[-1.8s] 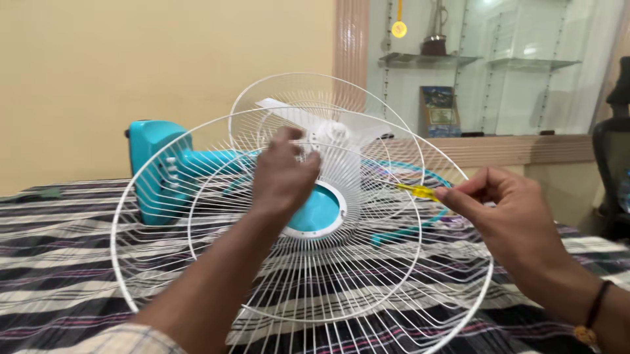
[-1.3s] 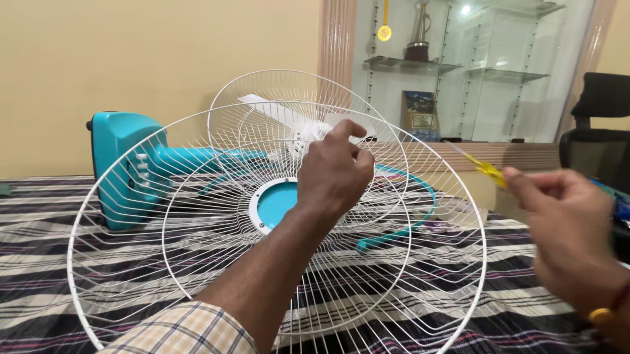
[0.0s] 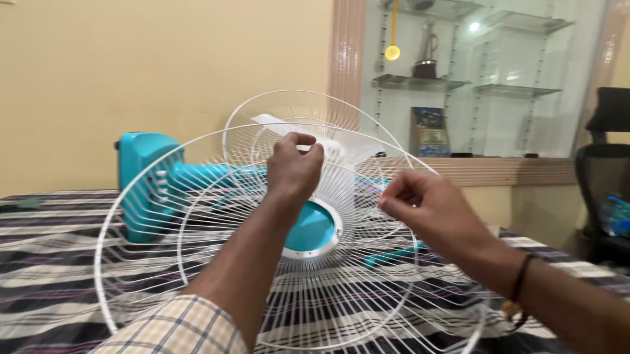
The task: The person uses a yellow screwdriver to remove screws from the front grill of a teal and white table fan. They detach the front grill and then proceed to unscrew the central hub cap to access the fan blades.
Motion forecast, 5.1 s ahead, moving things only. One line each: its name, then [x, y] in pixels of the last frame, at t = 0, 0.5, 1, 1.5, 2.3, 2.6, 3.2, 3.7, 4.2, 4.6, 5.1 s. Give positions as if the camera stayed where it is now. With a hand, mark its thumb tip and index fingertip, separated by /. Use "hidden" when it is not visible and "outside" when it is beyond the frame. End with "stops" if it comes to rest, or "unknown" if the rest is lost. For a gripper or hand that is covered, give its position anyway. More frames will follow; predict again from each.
white wire fan grill with teal hub cap: [307, 227] [304, 229] [305, 209] [306, 194] stops
small metal screw: [338, 233] [338, 233] [338, 233] [338, 233] [325, 198] [331, 200] [332, 201] [332, 204] [332, 202] stops
left hand: [319, 148]/[311, 142] [310, 202]/[292, 174] [303, 285]/[266, 188] [324, 247]/[268, 170] [301, 197]/[266, 152] [296, 198]/[266, 155] [287, 201]/[264, 153] [283, 191]/[265, 151] [268, 178]/[260, 155] stops
right hand: [382, 203]/[388, 206] [337, 247]/[348, 218] [341, 227]/[355, 206] [339, 214]/[357, 194] [342, 204]/[353, 192] [344, 209]/[348, 195] [343, 212]/[343, 193] [342, 211]/[346, 194] [339, 213]/[340, 203] [338, 210]/[343, 203] [324, 201]/[350, 204]

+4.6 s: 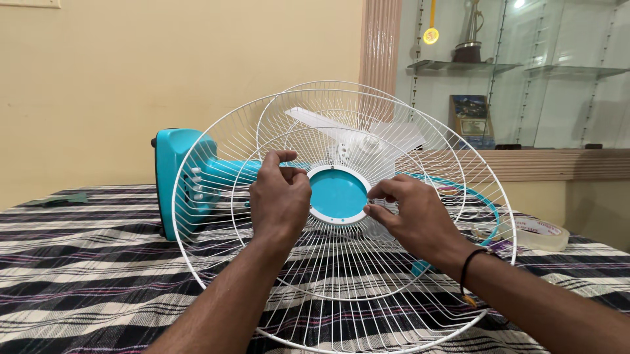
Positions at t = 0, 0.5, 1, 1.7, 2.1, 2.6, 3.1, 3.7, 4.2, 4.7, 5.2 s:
white wire fan grill with teal hub cap: [337, 195] [336, 193] [335, 192] [334, 192] [334, 190] [335, 190] [325, 187] [319, 184] [318, 183] [321, 184] [333, 188]
small metal screw: [369, 202] [369, 200] [365, 198] [366, 198] [371, 197] [425, 181] [472, 201] hidden hidden hidden hidden
left hand: [296, 177]/[291, 158] [295, 174]/[289, 155] [294, 173]/[288, 155] [296, 172]/[289, 155] [298, 174]/[292, 157] [296, 186]/[295, 158] [308, 185]/[301, 163] [324, 204]/[305, 171] [323, 206]/[304, 175] [328, 203]/[303, 168] [303, 187]/[285, 151]
right hand: [368, 210]/[372, 203] [354, 201]/[379, 204] [364, 200]/[376, 205] [368, 196]/[373, 198] [372, 192]/[374, 197] [439, 178]/[430, 180] [477, 202]/[471, 202] [522, 291]/[521, 284] [521, 293]/[513, 276] [488, 178]/[494, 190] [394, 170]/[396, 177]

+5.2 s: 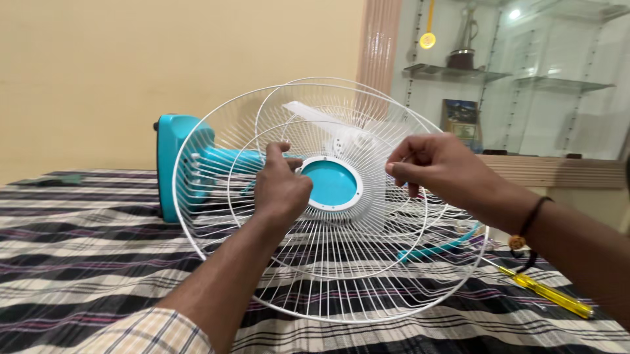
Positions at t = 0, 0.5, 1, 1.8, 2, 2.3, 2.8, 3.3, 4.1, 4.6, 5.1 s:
white wire fan grill with teal hub cap: [330, 184] [325, 181] [315, 178] [326, 182] stops
yellow screwdriver: [541, 289] [541, 289] [529, 265] [554, 134] [463, 138] [369, 143] [346, 121] [348, 131] [335, 123] [332, 115] [319, 115]
left hand: [300, 181]/[283, 145] [319, 191]/[297, 155] [313, 193]/[291, 158] [323, 192]/[298, 154] [337, 199]/[300, 154] [344, 210]/[299, 151] [350, 213]/[287, 154] [349, 211]/[298, 146] [352, 222]/[295, 150] stops
right hand: [391, 168]/[393, 174] [488, 197]/[485, 198] [512, 285]/[526, 283] [531, 136]/[525, 140] [458, 135]/[454, 142] [384, 141]/[384, 143] [371, 106]/[380, 93] [373, 118]/[384, 108] [361, 109]/[373, 99] [350, 104]/[357, 94] [334, 101]/[342, 90]

